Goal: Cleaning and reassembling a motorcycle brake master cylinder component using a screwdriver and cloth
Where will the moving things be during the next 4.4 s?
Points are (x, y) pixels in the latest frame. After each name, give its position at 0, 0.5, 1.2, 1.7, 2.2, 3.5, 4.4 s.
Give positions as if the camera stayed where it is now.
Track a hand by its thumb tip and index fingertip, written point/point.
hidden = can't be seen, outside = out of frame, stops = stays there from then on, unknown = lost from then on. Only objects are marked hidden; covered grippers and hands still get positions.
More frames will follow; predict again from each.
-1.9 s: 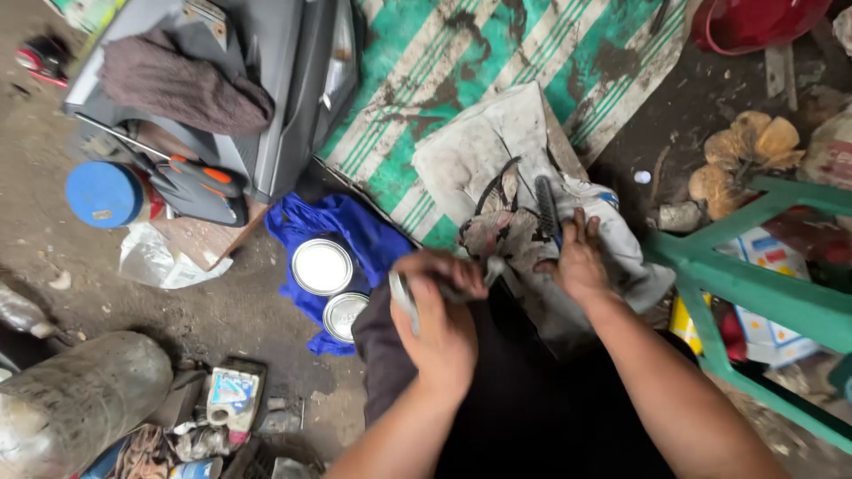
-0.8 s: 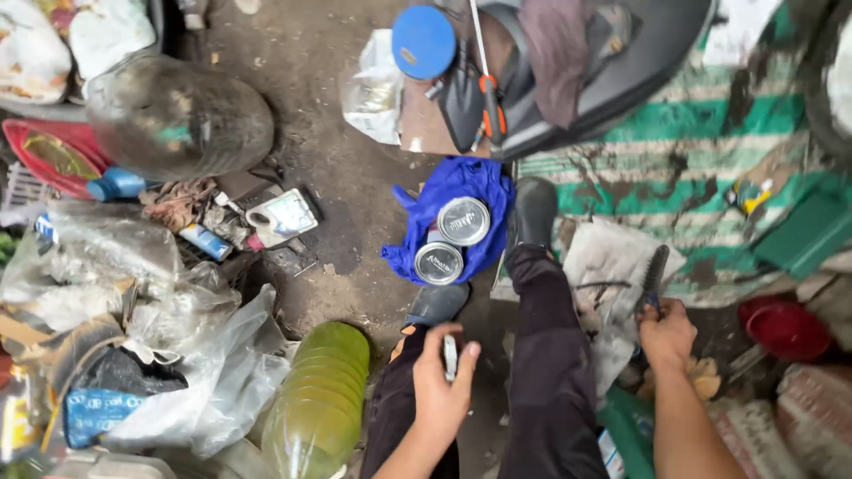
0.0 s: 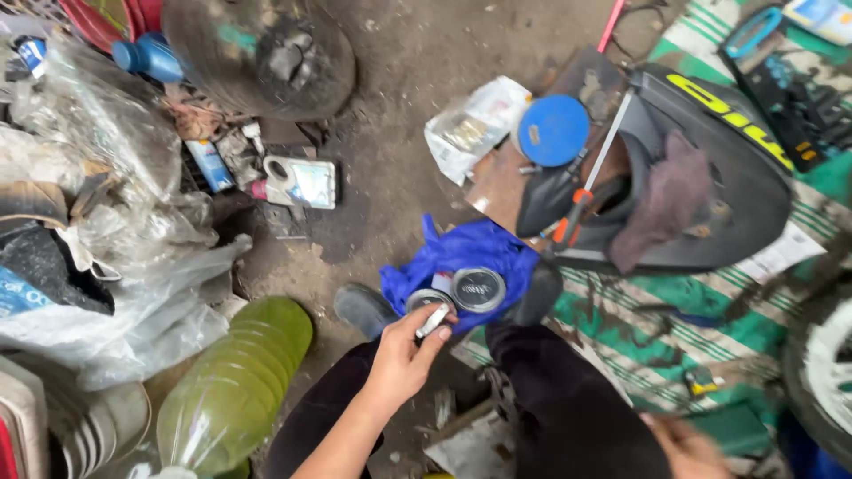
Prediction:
silver metal brake lever: (433, 321) (454, 260) (436, 300) (442, 273) (438, 277) (437, 272) (438, 279)
small dark screwdriver with blue collar: hidden (547, 246) (547, 246) (547, 246) hidden (569, 249) (518, 189)
left hand: (447, 332)/(450, 310) (462, 281)/(458, 246) (431, 314)/(440, 297) (445, 288)/(451, 269) (443, 291)/(450, 272) (442, 286)/(448, 268) (443, 292)/(449, 277)
right hand: (648, 428)/(643, 421) (625, 347)/(609, 314) (600, 229)/(615, 219) (570, 174)/(573, 167) (521, 217)/(515, 202) (576, 239)/(581, 240) (528, 177)/(537, 177)

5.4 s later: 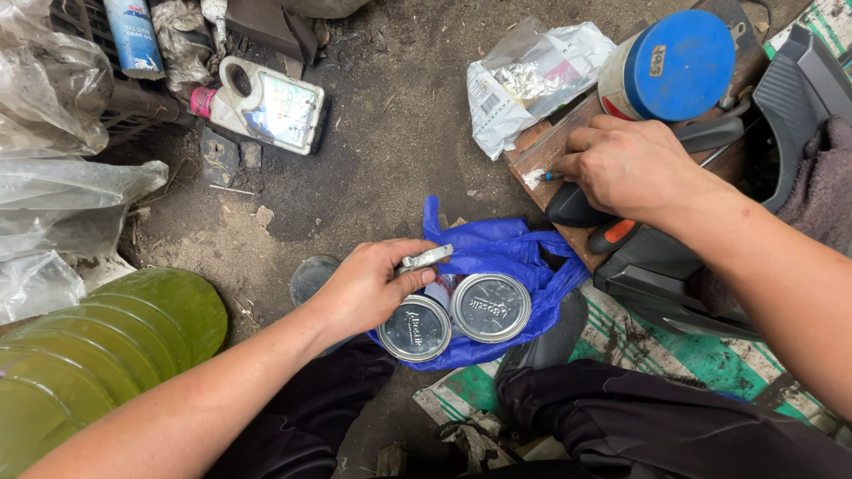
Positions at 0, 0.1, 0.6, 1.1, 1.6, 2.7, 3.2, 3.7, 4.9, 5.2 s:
silver metal brake lever: (426, 258) (425, 258) (435, 249) (289, 408) outside outside outside outside outside outside
small dark screwdriver with blue collar: (556, 176) (556, 177) (573, 182) (563, 474) outside outside outside outside (487, 434) (517, 448)
left hand: (429, 280)/(440, 260) (430, 279)/(440, 260) (435, 273)/(447, 251) (311, 464)/(313, 425) outside outside outside outside outside outside
right hand: (562, 169)/(574, 177) (561, 169)/(572, 179) (599, 189)/(575, 176) outside outside outside outside outside outside outside

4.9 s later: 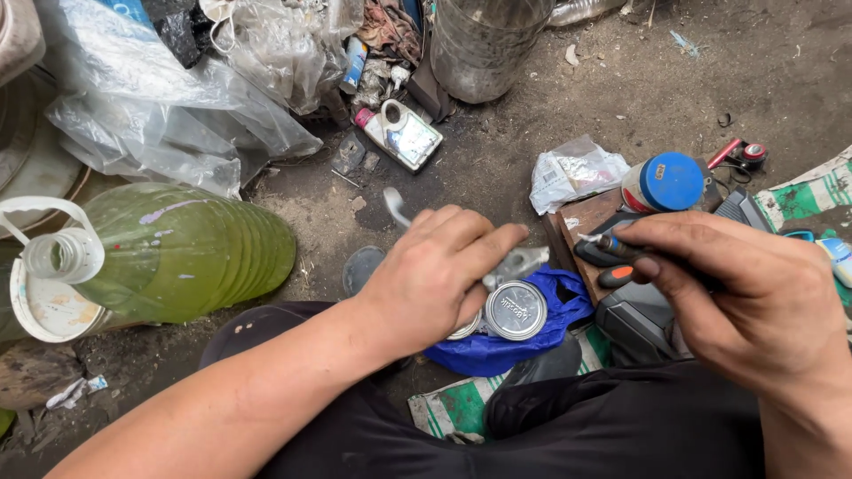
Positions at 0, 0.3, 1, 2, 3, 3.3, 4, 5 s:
silver metal brake lever: (509, 265) (524, 261) (549, 295) (550, 296) (549, 297) (548, 293) (544, 290) (543, 315)
small dark screwdriver with blue collar: (616, 245) (625, 266) (645, 304) (625, 299) (626, 302) (621, 299) (621, 294) (621, 316)
left hand: (484, 275)/(522, 228) (513, 246)/(539, 219) (543, 315)/(558, 295) (545, 316)/(562, 298) (545, 317)/(566, 301) (548, 319)/(569, 297) (545, 313)/(565, 292) (528, 326)/(563, 302)
right hand: (650, 264)/(631, 231) (662, 287)/(634, 251) (666, 329)/(651, 294) (648, 324)/(636, 286) (645, 328)/(635, 289) (638, 326)/(628, 289) (641, 320)/(632, 285) (653, 346)/(631, 306)

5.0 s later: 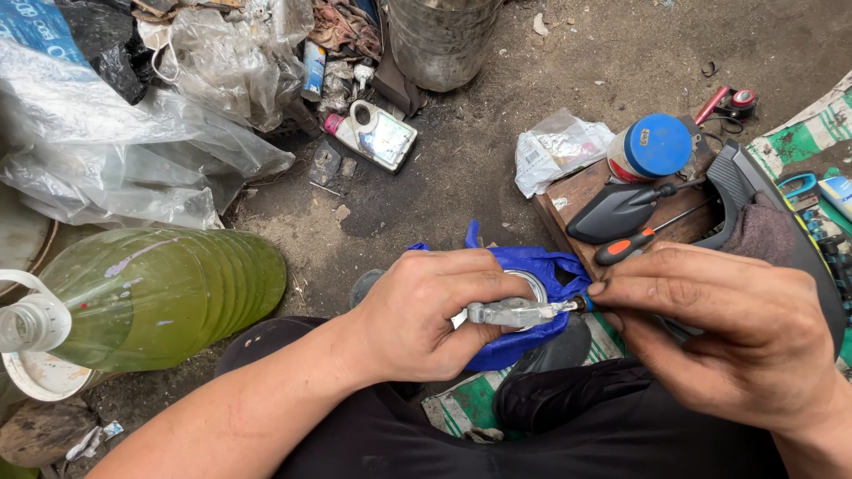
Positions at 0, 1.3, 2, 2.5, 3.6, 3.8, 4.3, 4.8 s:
silver metal brake lever: (510, 314) (505, 280) (504, 299) (520, 301) (519, 297) (519, 298) (516, 298) (509, 285)
small dark screwdriver with blue collar: (592, 303) (610, 277) (585, 300) (602, 282) (579, 283) (578, 283) (579, 286) (622, 278)
left hand: (496, 327)/(528, 298) (476, 299)/(514, 250) (484, 305)/(502, 276) (478, 317)/(529, 278) (486, 313)/(521, 271) (485, 314)/(520, 273) (486, 313)/(517, 272) (496, 311)/(523, 279)
right hand: (628, 331)/(600, 293) (636, 299)/(621, 263) (603, 331)/(594, 290) (619, 304)/(611, 268) (590, 308)/(588, 276) (590, 308)/(587, 276) (594, 308)/(590, 275) (640, 300)/(622, 262)

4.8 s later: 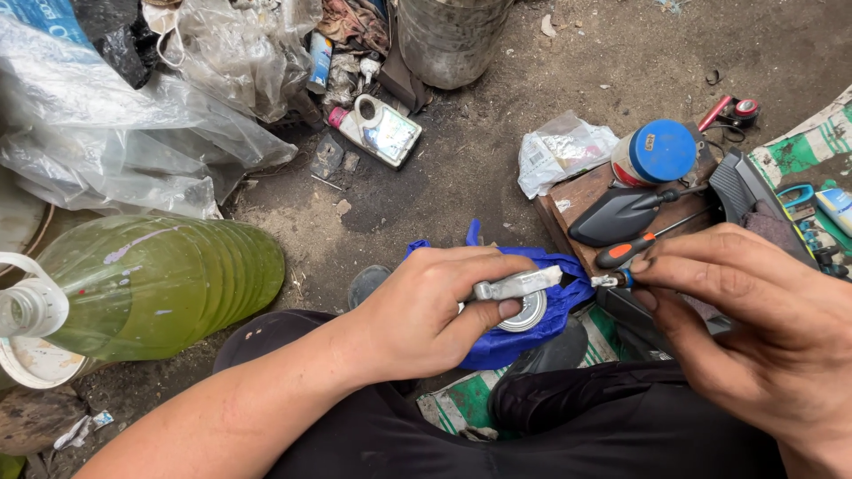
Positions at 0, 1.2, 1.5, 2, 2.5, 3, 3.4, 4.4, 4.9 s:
small dark screwdriver with blue collar: (631, 279) (617, 282) (599, 288) (604, 285) (594, 290) (589, 291) (587, 292) (601, 290) (598, 285)
left hand: (504, 310)/(532, 279) (504, 313)/(537, 279) (496, 315)/(536, 284) (472, 294)/(522, 255) (484, 304)/(522, 263) (488, 310)/(523, 271) (492, 310)/(523, 271) (484, 309)/(523, 273) (507, 321)/(538, 276)
right hand: (649, 302)/(633, 264) (627, 310)/(624, 270) (610, 315)/(602, 275) (613, 315)/(611, 271) (604, 314)/(599, 277) (597, 314)/(596, 282) (594, 316)/(594, 282) (609, 322)/(608, 279) (607, 308)/(603, 277)

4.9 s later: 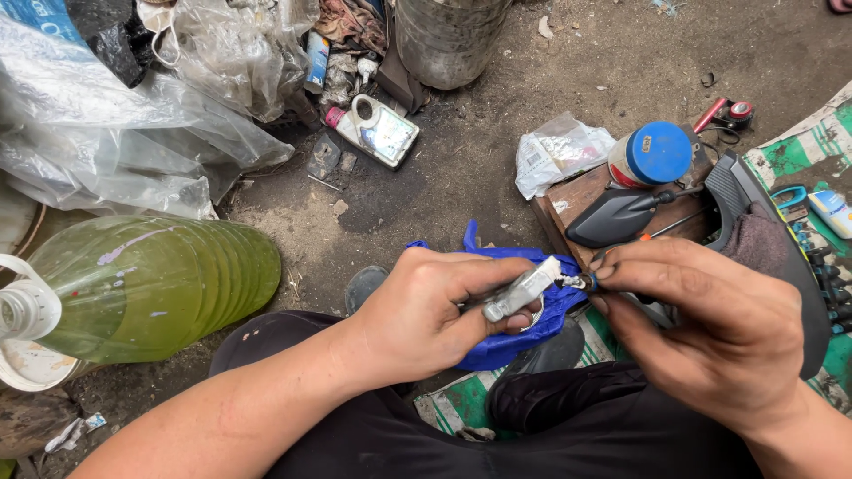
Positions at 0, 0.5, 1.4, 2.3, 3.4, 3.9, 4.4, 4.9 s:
silver metal brake lever: (522, 290) (526, 289) (525, 296) (504, 276) (501, 265) (500, 254) (497, 240) (517, 288)
small dark screwdriver with blue collar: (598, 282) (600, 282) (597, 286) (631, 181) (586, 205) (586, 204) (655, 203) (588, 290)
left hand: (507, 318)/(538, 273) (519, 331)/(555, 296) (493, 317)/(546, 284) (466, 293)/(510, 258) (461, 273)/(506, 244) (465, 266)/(509, 242) (485, 264)/(516, 228) (483, 306)/(531, 270)
right hand: (606, 305)/(602, 274) (611, 315)/(607, 281) (604, 311)/(601, 278) (650, 188)/(636, 169) (598, 202)/(589, 200) (601, 206)/(588, 199) (663, 223)/(650, 185) (615, 303)/(573, 281)

